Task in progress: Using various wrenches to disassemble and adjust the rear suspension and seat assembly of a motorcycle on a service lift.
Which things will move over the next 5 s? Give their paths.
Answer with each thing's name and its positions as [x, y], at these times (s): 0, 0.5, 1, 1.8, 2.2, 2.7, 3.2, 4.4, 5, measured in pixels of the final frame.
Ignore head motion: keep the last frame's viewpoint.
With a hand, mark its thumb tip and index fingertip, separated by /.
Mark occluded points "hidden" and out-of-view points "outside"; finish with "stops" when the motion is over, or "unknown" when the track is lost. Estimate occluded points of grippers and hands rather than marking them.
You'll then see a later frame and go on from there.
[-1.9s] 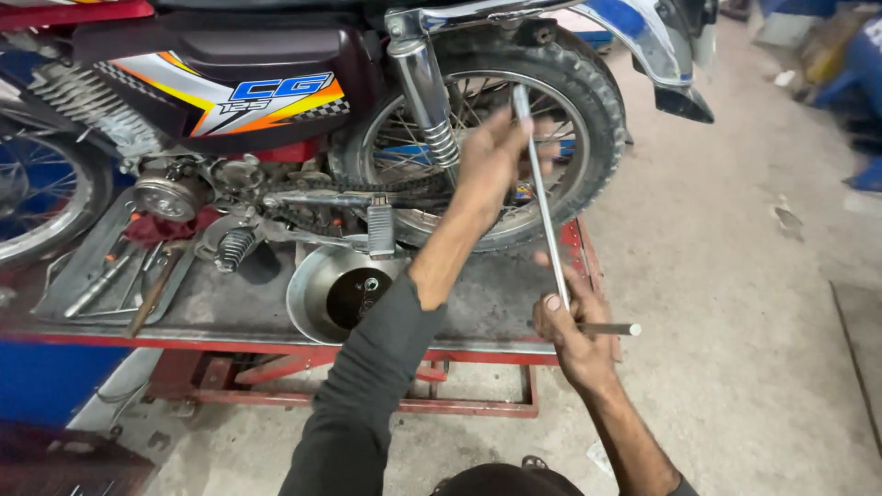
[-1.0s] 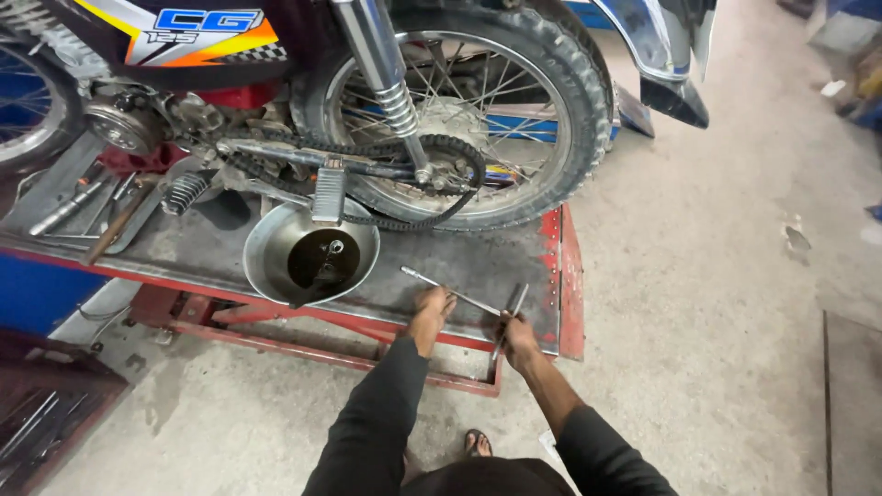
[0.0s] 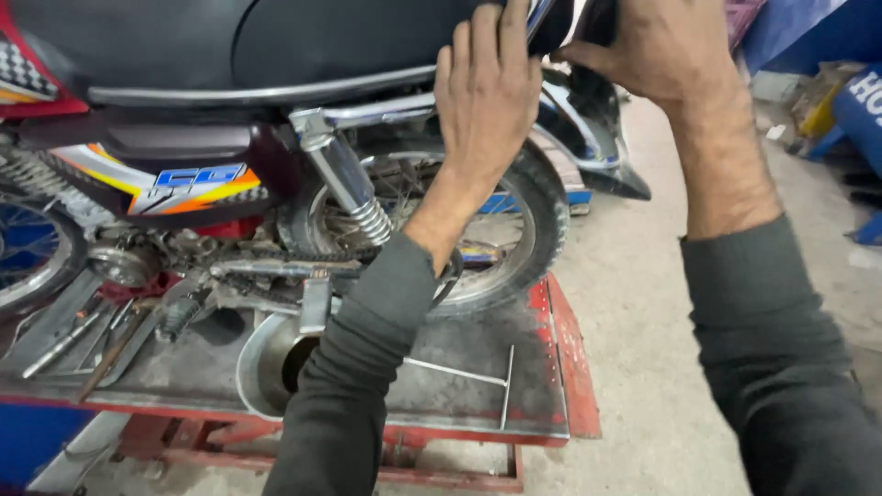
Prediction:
chrome rear grab rail: [524, 48] [508, 33] [500, 35] [500, 36] [499, 43] [507, 50] [501, 53] [510, 23] [504, 29]
left hand: [523, 58]/outside [550, 58]/[510, 10] [565, 43]/[515, 16] [565, 41]/[519, 16] [561, 41]/[518, 19] [567, 38]/[519, 22] [573, 36]/[519, 27] [566, 48]/outside [579, 27]/outside

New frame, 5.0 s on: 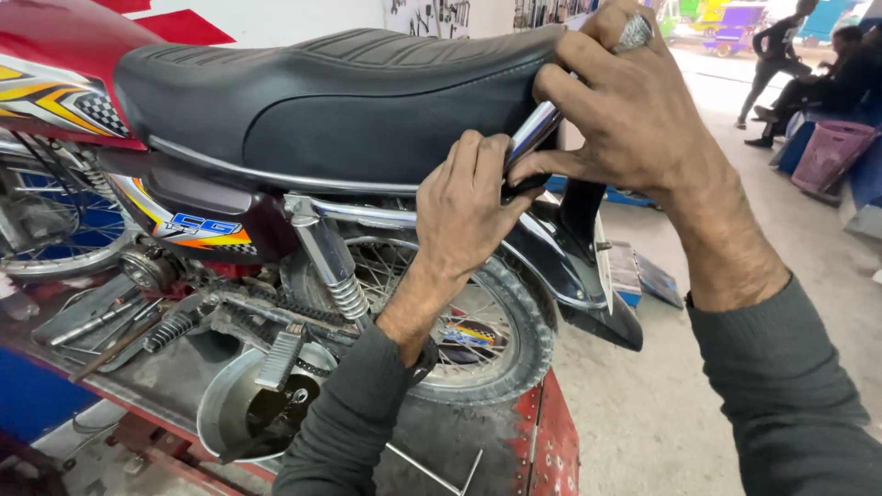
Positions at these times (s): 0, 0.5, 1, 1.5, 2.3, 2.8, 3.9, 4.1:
T-handle socket wrench: [434, 477] [434, 477] [434, 477] [434, 477] [434, 477] [434, 477] [403, 478] [396, 491]
chrome rear grab rail: [514, 149] [515, 152] [513, 162] [475, 193] [431, 244] [421, 271] [87, 325] [87, 325]
left hand: [541, 183]/[502, 155] [543, 169]/[502, 163] [511, 167]/[501, 192] [517, 178]/[497, 193] [520, 202]/[500, 184] [498, 222]/[479, 191] [411, 475]/[408, 476] [410, 471]/[411, 475]
right hand: [510, 182]/[567, 97] [513, 195]/[568, 111] [512, 216]/[571, 137] stops

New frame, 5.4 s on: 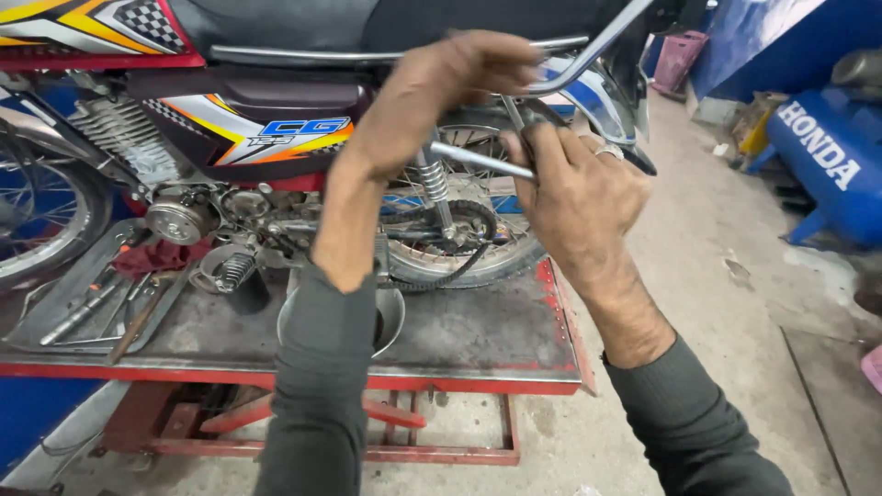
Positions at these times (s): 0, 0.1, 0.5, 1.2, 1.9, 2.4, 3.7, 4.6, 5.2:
T-handle socket wrench: [521, 145] [512, 146] [516, 110] [514, 104] [546, 98] [541, 125] [558, 116] [548, 107] [535, 105]
left hand: [477, 91]/[532, 63] [521, 193]/[598, 115] [507, 183]/[627, 153] [516, 191]/[626, 167] [566, 190]/[593, 93] [532, 87]/[554, 114] [535, 105]/[551, 116] [537, 80]/[540, 106] [532, 74]/[534, 102]
right hand: [507, 132]/[537, 150] [513, 139]/[536, 153] [542, 135]/[531, 164] [559, 142]/[543, 170] [570, 130]/[564, 150] [460, 217]/[490, 157] [585, 95]/[575, 65] [591, 55]/[559, 71] [582, 138]/[535, 111]

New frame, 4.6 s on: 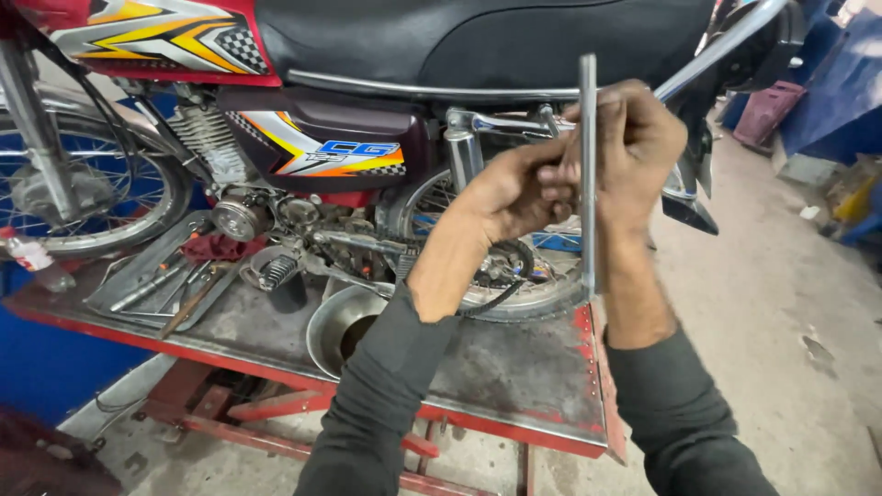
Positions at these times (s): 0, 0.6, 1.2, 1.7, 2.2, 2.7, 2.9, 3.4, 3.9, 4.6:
T-handle socket wrench: [576, 158] [563, 156] [575, 173] [587, 163] [584, 162] [583, 167] [586, 169] [592, 170] [588, 169] [589, 162]
left hand: [571, 130]/[571, 155] [568, 124]/[566, 151] [565, 128]/[571, 148] [568, 117]/[582, 140] [563, 112]/[578, 132] [566, 113]/[583, 129] [565, 113]/[575, 134] [565, 115]/[579, 131] [568, 110]/[581, 135] [567, 105]/[582, 120]
right hand: [619, 113]/[589, 125] [602, 194]/[561, 161] [618, 179]/[574, 173] [538, 226]/[597, 155] [565, 242]/[595, 172] [618, 245]/[581, 173] [625, 128]/[562, 183] [639, 156]/[563, 178] [658, 138]/[581, 173] [640, 180]/[575, 165]

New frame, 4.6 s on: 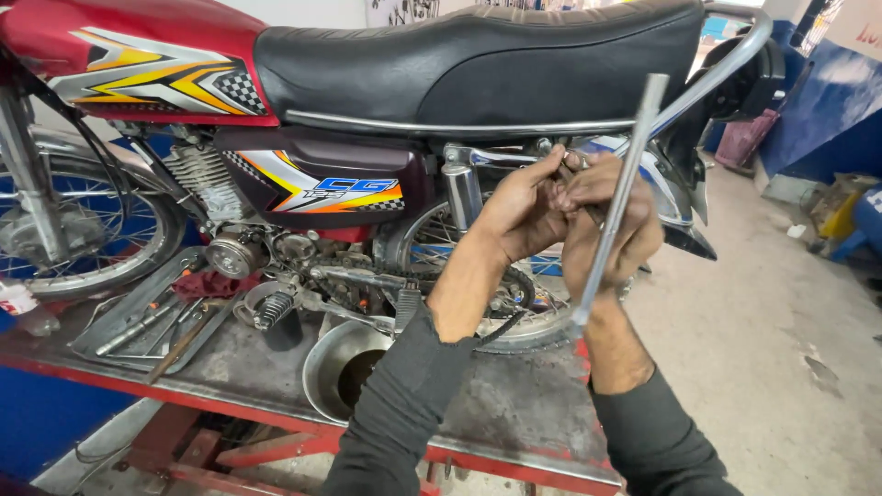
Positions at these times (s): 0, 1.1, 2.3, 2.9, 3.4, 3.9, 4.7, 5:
T-handle socket wrench: [590, 200] [578, 197] [584, 387] [533, 469] [512, 438] [538, 434] [782, 411] [784, 338]
small metal bolt: hidden [544, 145] [516, 411] [477, 403] [474, 408] [480, 408] hidden hidden
left hand: [564, 143]/[580, 158] [560, 166]/[543, 145] [514, 393]/[513, 404] [478, 388]/[477, 392] [473, 407]/[466, 406] [476, 410]/[472, 412] [753, 379]/[749, 380] [755, 303]/[752, 306]
right hand: [646, 221]/[577, 205] [669, 172]/[587, 225] [622, 365]/[617, 353] [562, 478]/[549, 483] [523, 476]/[523, 452] [550, 471]/[548, 453] [840, 437]/[800, 426] [847, 359]/[796, 343]

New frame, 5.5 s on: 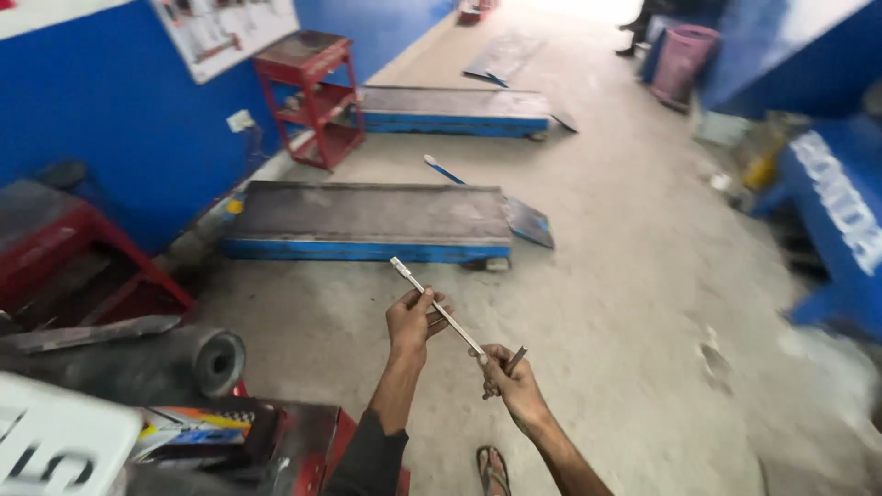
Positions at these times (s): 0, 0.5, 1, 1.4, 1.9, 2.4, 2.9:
T-handle socket wrench: [458, 328] [381, 190] [235, 146] [107, 160] outside outside outside
left hand: [430, 291]/[433, 290] [335, 170]/[335, 168] [165, 138]/[159, 141] [26, 165]/[12, 175] outside outside [58, 41]/outside
right hand: [480, 354]/[469, 356] [411, 201]/[404, 209] [273, 142]/[265, 155] [152, 147]/[144, 162] [5, 150]/[7, 158] outside [22, 28]/outside

